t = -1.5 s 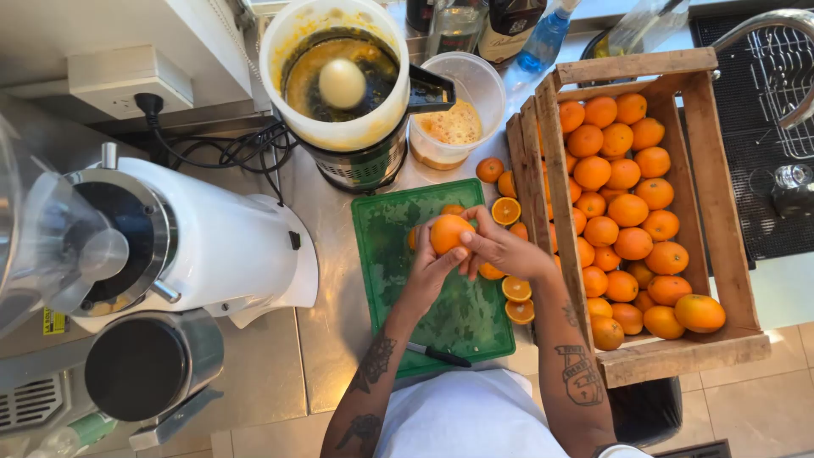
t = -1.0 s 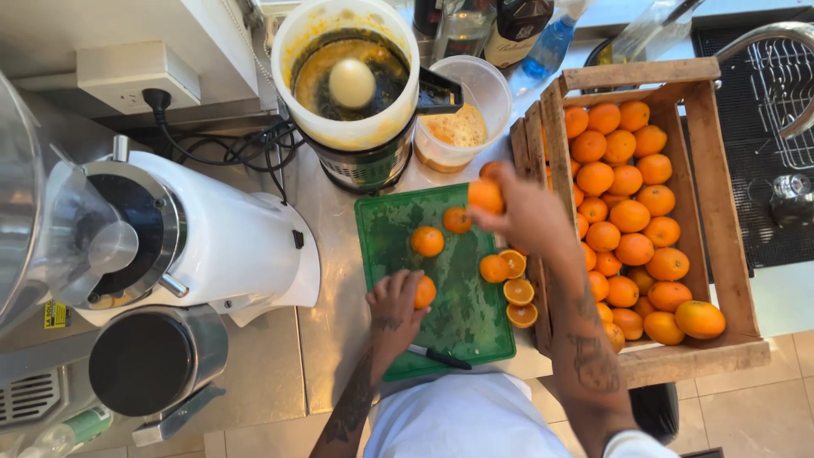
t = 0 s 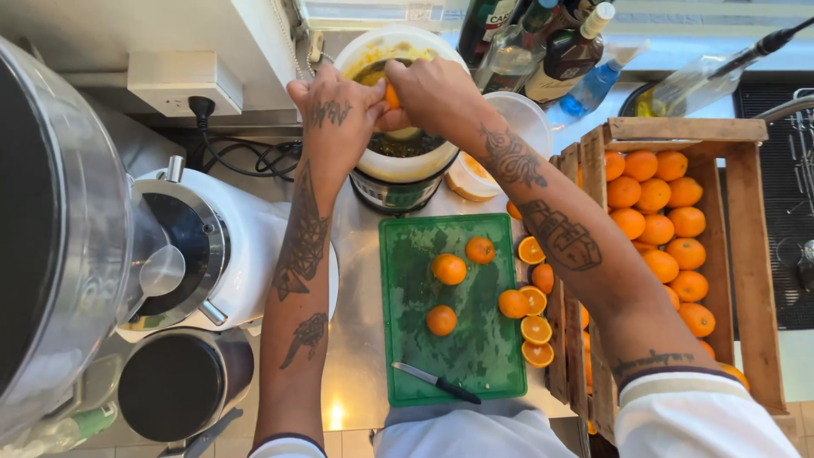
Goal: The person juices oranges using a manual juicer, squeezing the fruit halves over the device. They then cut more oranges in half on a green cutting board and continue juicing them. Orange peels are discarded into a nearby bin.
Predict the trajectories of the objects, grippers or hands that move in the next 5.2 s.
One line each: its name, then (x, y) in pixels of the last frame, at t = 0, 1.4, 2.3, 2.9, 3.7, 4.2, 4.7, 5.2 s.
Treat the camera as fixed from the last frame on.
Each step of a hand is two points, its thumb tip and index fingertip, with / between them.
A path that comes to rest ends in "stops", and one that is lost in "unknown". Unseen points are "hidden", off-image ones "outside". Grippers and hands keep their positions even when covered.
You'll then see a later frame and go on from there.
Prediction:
orange half: (392, 94) (478, 250) (485, 251) (485, 251) (485, 251) (485, 251) hidden hidden
orange half: (441, 319) (445, 323) (399, 103) (388, 99) (497, 168) hidden hidden hidden
orange half: (532, 249) (532, 249) (532, 249) (532, 249) (532, 249) (532, 249) (527, 239) (415, 99)
left hand: (386, 99)/(393, 97) (450, 353)/(441, 307) (371, 117)/(405, 74) (381, 105)/(388, 105) (418, 182)/(408, 148) (448, 285)/(443, 260) (435, 277)/(431, 255) (377, 119)/(375, 82)
right hand: (390, 109)/(407, 85) (471, 263)/(497, 240) (384, 135)/(414, 73) (375, 116)/(407, 82) (469, 183)/(524, 169) (499, 246)/(515, 239) (521, 249)/(542, 229) (403, 124)/(412, 67)

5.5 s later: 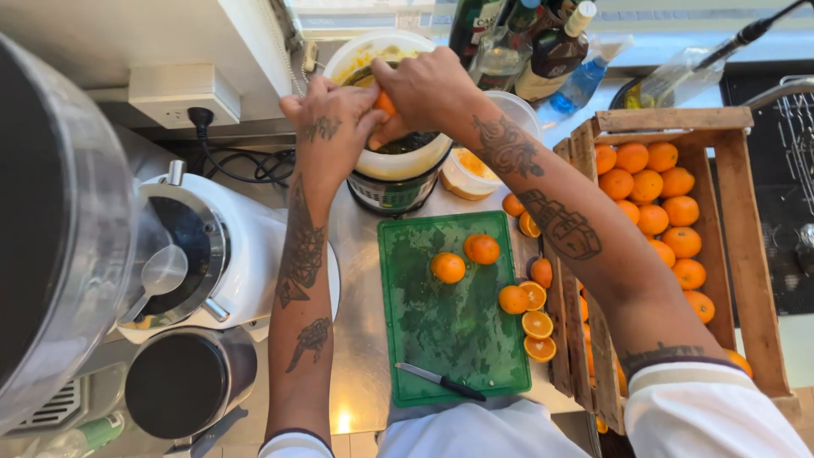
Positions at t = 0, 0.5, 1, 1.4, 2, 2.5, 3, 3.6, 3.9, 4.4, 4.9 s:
orange half: (384, 103) (378, 96) (426, 163) (453, 201) (483, 243) stops
orange half: (528, 224) (528, 224) (528, 224) (528, 224) (528, 224) (482, 178) (397, 94) (372, 95) (381, 92) hidden hidden
left hand: (388, 108)/(383, 113) (371, 101)/(371, 113) (370, 96)/(379, 104) (380, 90)/(381, 108) (457, 289)/(452, 270) (440, 275)/(436, 257) (385, 108)/(367, 65) (365, 99)/(378, 87) (377, 99)/(380, 99) (351, 98)/(361, 116) (359, 105)/(366, 120)
right hand: (367, 151)/(394, 78) (371, 120)/(395, 79) (381, 104)/(396, 85) (386, 103)/(403, 88) (478, 246)/(505, 240) (523, 215)/(524, 201) (388, 125)/(404, 79) (355, 122)/(387, 76) (375, 112)/(397, 74) (361, 111)/(377, 88) (370, 114)/(389, 87)

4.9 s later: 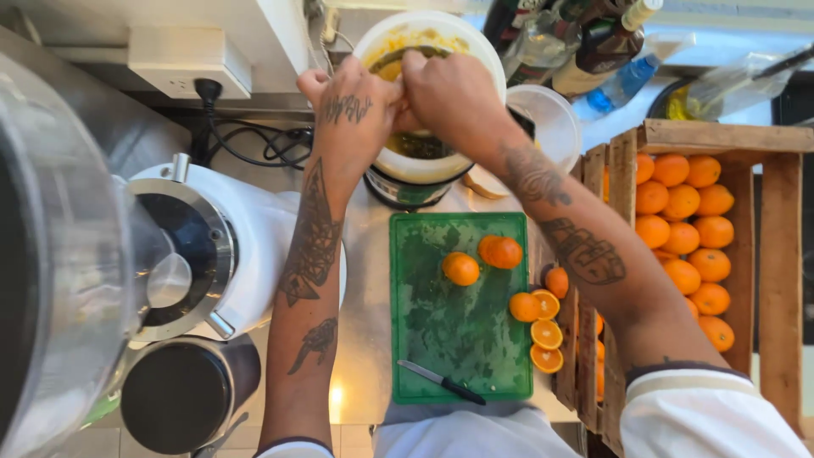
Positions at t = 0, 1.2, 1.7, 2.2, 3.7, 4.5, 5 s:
orange half: hidden (518, 179) (511, 252) stops
orange half: (540, 205) (540, 205) (540, 205) (559, 217) (420, 97) (519, 153) (479, 303)
orange half: (524, 307) (524, 307) (524, 307) (524, 307) (524, 307) (524, 307) (540, 296)
left hand: (390, 99)/(396, 117) (462, 219)/(466, 186) (490, 311)/(482, 277) (452, 277)/(448, 247) (411, 102)/(411, 82) (465, 204)/(458, 156) (472, 315)/(467, 284)
right hand: (398, 106)/(423, 77) (491, 199)/(538, 181) (508, 228)/(532, 241) (541, 229)/(569, 217) (416, 100)/(437, 80) (490, 165)/(527, 131) (498, 330)/(516, 292)

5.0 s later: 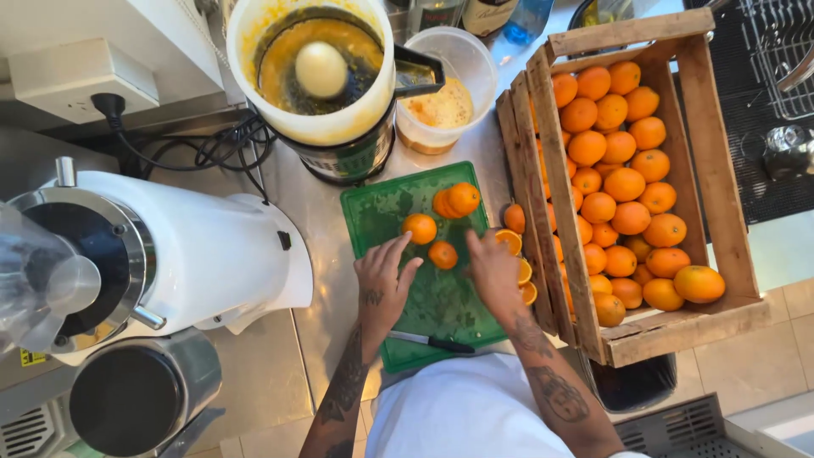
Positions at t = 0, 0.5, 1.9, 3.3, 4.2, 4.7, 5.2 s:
orange half: (493, 229) (501, 207) (299, 66) (439, 258) stops
orange half: (514, 218) (514, 218) (514, 218) (511, 216) (297, 46) (292, 50) (303, 60)
left hand: (420, 258)/(409, 231) (395, 247)/(383, 218) (276, 63)/(284, 86) (391, 242)/(391, 220) (285, 68)/(276, 30) (280, 53)/(289, 55) (286, 68)/(295, 47)
right hand: (465, 276)/(473, 235) (477, 221)/(514, 199) (300, 73)/(312, 34) (502, 234)/(504, 232) (296, 77)/(304, 21) (285, 92)/(304, 29) (298, 84)/(313, 36)

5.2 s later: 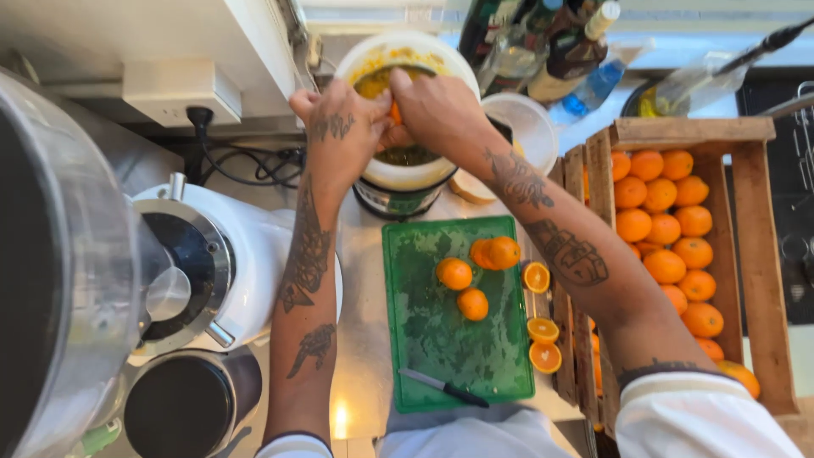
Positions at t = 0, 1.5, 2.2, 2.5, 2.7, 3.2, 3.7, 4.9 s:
orange half: (394, 112) (472, 306) stops
orange half: (537, 277) hidden (401, 100) (387, 111) (395, 110) (392, 110) (391, 118) (497, 287)
left hand: (384, 120)/(397, 104) (445, 298)/(441, 270) (376, 126)/(380, 97) (391, 114)/(396, 104) (389, 108)/(404, 96) (387, 109)/(402, 96) (389, 115)/(393, 117) (539, 350)/(542, 335)
right hand: (386, 132)/(411, 95) (531, 278)/(535, 266) (370, 129)/(393, 76) (370, 147)/(399, 87) (381, 162)/(407, 77) (373, 148)/(410, 87) (369, 147)/(412, 93) (512, 293)/(520, 289)

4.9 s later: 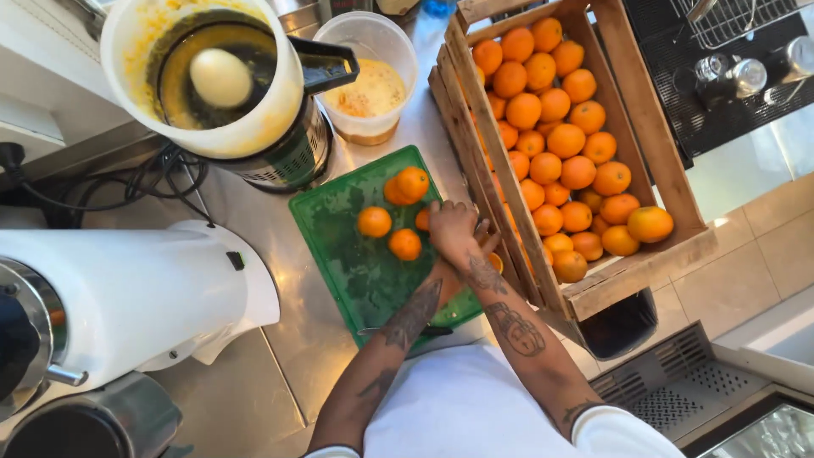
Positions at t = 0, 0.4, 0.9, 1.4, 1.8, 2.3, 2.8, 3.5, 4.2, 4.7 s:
orange half: hidden hidden (265, 125) (142, 50) (156, 49) (152, 48) (422, 139) (614, 320) hidden hidden
orange half: (495, 263) (495, 263) (495, 263) (495, 263) (495, 263) (495, 263) (495, 263) (413, 207) (187, 52) (185, 66)
left hand: (483, 263)/(482, 248) (482, 254)/(488, 228) (328, 140)/(257, 109) (158, 70)/(151, 34) (170, 66)/(178, 51) (160, 56)/(177, 35) (321, 202)/(306, 182) (508, 269)/(493, 254) (132, 120)/(113, 50) (191, 79)/(179, 54)
right hand: (433, 219)/(438, 212) (457, 215)/(471, 191) (274, 180)/(287, 106) (177, 97)/(192, 39) (197, 114)/(202, 39) (203, 72)/(211, 42) (405, 156)/(445, 117) (493, 277)/(507, 258) (183, 99)/(208, 21) (189, 96)/(184, 40)

